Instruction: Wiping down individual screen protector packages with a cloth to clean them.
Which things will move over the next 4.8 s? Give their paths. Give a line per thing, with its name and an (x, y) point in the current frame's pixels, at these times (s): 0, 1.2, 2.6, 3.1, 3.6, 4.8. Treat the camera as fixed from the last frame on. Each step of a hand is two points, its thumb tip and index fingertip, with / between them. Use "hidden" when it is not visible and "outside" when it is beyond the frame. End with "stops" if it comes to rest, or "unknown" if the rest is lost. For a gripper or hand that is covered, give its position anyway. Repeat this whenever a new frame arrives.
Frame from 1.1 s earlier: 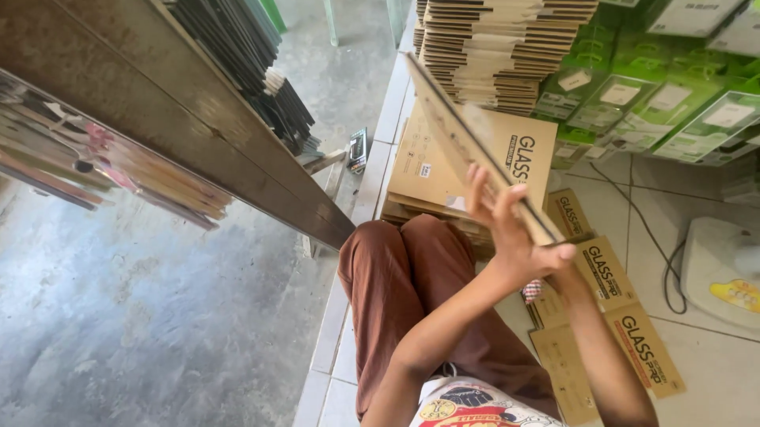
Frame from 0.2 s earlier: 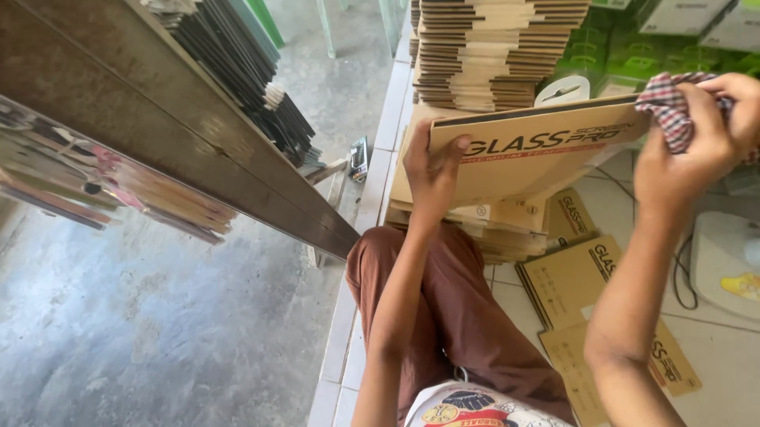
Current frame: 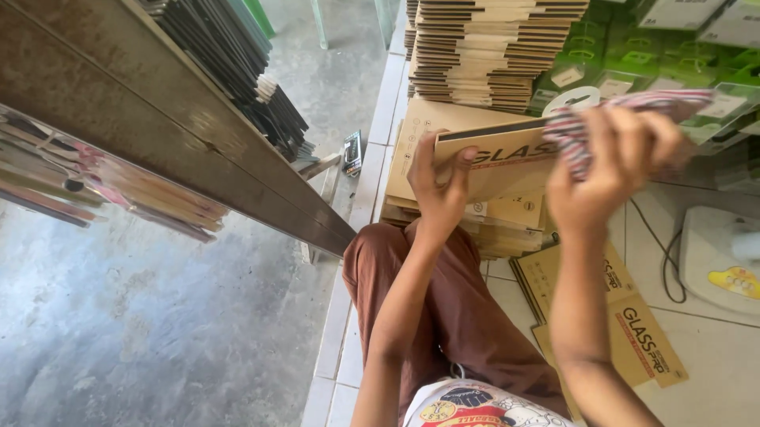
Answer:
tan screen protector package: (528, 160) (530, 169) (530, 130) (540, 136) (495, 126) (536, 122)
red and white checkered cloth: (606, 125) (610, 123) (452, 136) (531, 117) (580, 108) (633, 82)
left hand: (468, 146)/(451, 135) (466, 173)/(448, 165) (423, 163)/(414, 147) (433, 160)/(429, 150) (396, 149)/(397, 149) (468, 119)/(465, 128)
right hand: (581, 130)/(583, 114) (576, 150)/(587, 119) (426, 176)/(429, 131) (484, 154)/(496, 120) (524, 131)/(560, 105) (583, 107)/(603, 77)

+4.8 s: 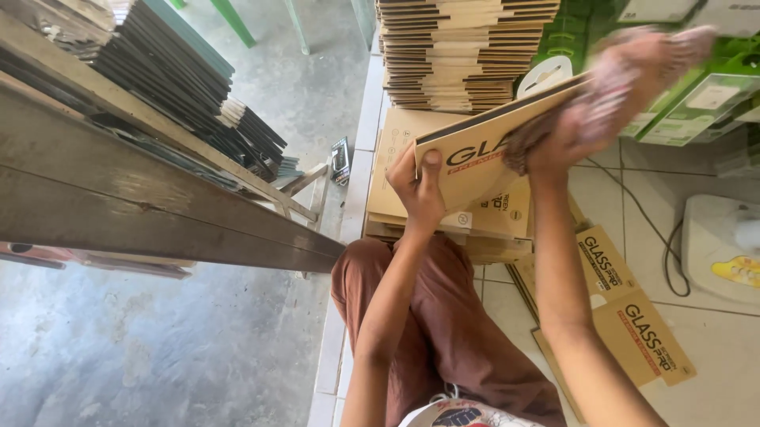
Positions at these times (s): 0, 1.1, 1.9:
tan screen protector package: (511, 142) (521, 155) (600, 180)
red and white checkered cloth: (617, 83) (625, 77) (722, 110)
left hand: (435, 145)/(436, 150) (436, 158)/(438, 156) (506, 227)/(498, 206)
right hand: (566, 113)/(585, 79) (578, 87)/(592, 60) (704, 101)/outside

